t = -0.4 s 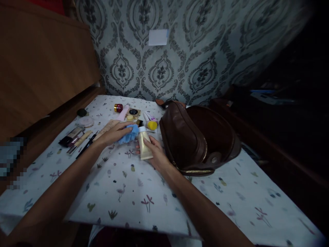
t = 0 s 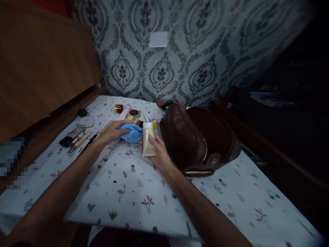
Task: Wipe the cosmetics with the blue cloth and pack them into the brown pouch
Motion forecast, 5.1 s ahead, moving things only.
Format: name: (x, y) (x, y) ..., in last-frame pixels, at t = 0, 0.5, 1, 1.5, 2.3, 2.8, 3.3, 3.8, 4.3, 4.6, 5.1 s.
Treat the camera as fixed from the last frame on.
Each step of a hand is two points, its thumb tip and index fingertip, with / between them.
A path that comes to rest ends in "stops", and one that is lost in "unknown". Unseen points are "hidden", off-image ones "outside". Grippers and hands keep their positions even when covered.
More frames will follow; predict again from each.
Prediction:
blue cloth: (132, 133) (132, 133) (135, 139) (131, 135) (130, 134) (124, 136) (138, 132) (155, 127) (174, 122) (181, 130) (171, 137)
cream tube with white cap: (149, 140) (145, 143) (145, 149) (144, 145) (144, 139) (141, 137) (165, 133) (182, 134) (215, 116) (229, 116) hidden
left hand: (131, 131)/(132, 127) (137, 127)/(137, 127) (141, 132)/(142, 132) (138, 127)/(139, 128) (136, 124)/(134, 128) (135, 124)/(131, 125) unknown
right hand: (148, 136)/(147, 132) (143, 139)/(140, 136) (138, 145)/(137, 143) (144, 135)/(141, 137) (149, 132)/(142, 138) (149, 132)/(144, 141) (168, 138)/(160, 129) (180, 144)/(175, 130) (228, 116)/(213, 114) (237, 108)/(233, 118) (198, 116)/(195, 113)

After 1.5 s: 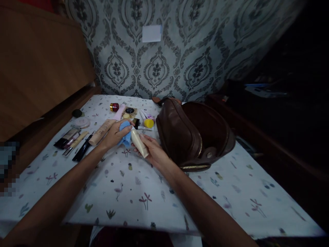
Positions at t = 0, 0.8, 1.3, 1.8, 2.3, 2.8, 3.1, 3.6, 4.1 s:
blue cloth: (125, 133) (124, 133) (119, 135) (132, 130) (149, 124) (168, 118) (175, 125) (166, 133) (167, 132)
cream tube with white cap: (139, 143) (139, 137) (136, 135) (157, 129) (174, 130) (207, 110) (221, 109) hidden hidden
left hand: (133, 125)/(134, 126) (130, 122)/(129, 126) (129, 122)/(126, 123) unknown
right hand: (139, 133)/(136, 135) (144, 130)/(138, 136) (144, 130)/(140, 139) (160, 135)/(153, 126) (173, 139)/(168, 126) (220, 109)/(205, 107) (229, 100)/(226, 111) (193, 111)/(190, 108) unknown

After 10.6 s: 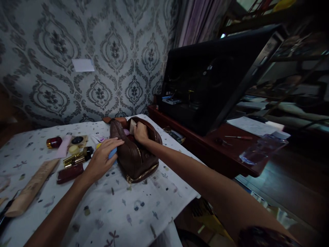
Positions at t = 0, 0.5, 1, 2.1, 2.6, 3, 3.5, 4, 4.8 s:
blue cloth: (113, 153) (113, 153) (112, 152) (122, 152) (97, 163) hidden hidden hidden hidden
left hand: (116, 152)/(125, 143) (115, 152)/(125, 143) (115, 152)/(124, 143) (120, 156)/(135, 145) (96, 173)/(105, 162) (88, 162)/(94, 155) (100, 151)/(101, 144) (99, 148)/(99, 144) (98, 167)/(101, 165)
right hand: (135, 126)/(135, 127) (136, 128)/(134, 130) (136, 126)/(133, 129) (144, 166)/(143, 168) (122, 156)/(122, 140) (96, 186)/(86, 184) (100, 181)/(94, 182) (100, 180)/(96, 183) (100, 182)/(93, 185)

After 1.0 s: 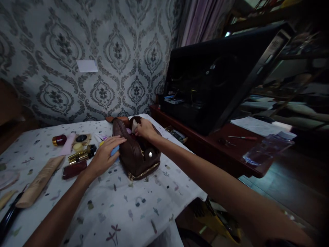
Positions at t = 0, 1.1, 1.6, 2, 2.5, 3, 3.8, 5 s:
blue cloth: (115, 150) (125, 149) (100, 160) hidden hidden hidden hidden hidden
left hand: (118, 149)/(126, 141) (123, 153)/(137, 143) (100, 169)/(108, 160) (92, 159)/(97, 152) (103, 149)/(104, 142) (102, 146)/(102, 142) (102, 164)/(104, 163) (100, 172)/(102, 171)
right hand: (138, 125)/(135, 128) (146, 163)/(145, 166) (124, 153)/(125, 138) (99, 181)/(90, 179) (103, 177)/(98, 178) (103, 177)/(99, 179) (103, 179)/(97, 181) (103, 178)/(97, 181)

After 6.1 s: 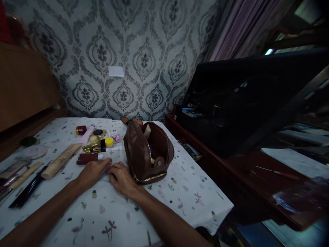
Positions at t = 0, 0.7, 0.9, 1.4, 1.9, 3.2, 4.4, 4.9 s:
blue cloth: (108, 169) hidden hidden hidden hidden (34, 160) hidden (33, 166)
foundation tube with black cap: (11, 170) (11, 170) (11, 170) (11, 170) (11, 170) (11, 170) (11, 170) (31, 175)
slim black cosmetic tube: (28, 189) (28, 189) (28, 189) (28, 189) (31, 184) (44, 181) stops
makeup brush with cream handle: (23, 177) (23, 177) (23, 177) (23, 177) (28, 178) (36, 173) hidden (33, 180)
pink lip gloss tube: (13, 178) (13, 178) (13, 178) (16, 177) (19, 177) hidden hidden (44, 164)
left hand: (108, 164)/(109, 166) (86, 168)/(91, 167) (65, 153)/(69, 154) (16, 162)/(10, 167) (27, 161)/(17, 169) (45, 155)/(41, 159) (60, 157)/(53, 160) (55, 150)/(50, 156)
right hand: (110, 175)/(106, 177) (109, 173)/(103, 175) (109, 173)/(103, 176) (108, 174)/(101, 176) (107, 175)/(102, 177) (108, 176)/(102, 177) (101, 175)/(100, 177) (99, 175)/(95, 177)

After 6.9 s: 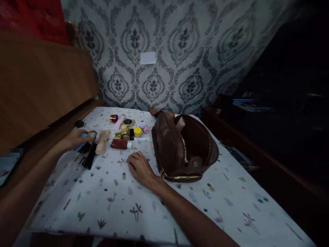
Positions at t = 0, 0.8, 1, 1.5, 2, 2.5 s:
blue cloth: (81, 142) (118, 156) (114, 154) (130, 158) (109, 153) (122, 155)
foundation tube with black cap: (87, 143) (123, 154) (126, 151) (133, 157) (123, 160) (127, 160)
left hand: (93, 137)/(90, 136) (126, 148)/(124, 143) (121, 145)/(121, 140) (128, 159)/(131, 154) (109, 153)/(113, 151) (123, 156)/(126, 151)
right hand: (128, 164)/(125, 164) (121, 161)/(122, 150) (124, 159)/(125, 148) (128, 166)/(130, 146) (129, 166)/(127, 155) (129, 165)/(125, 159)

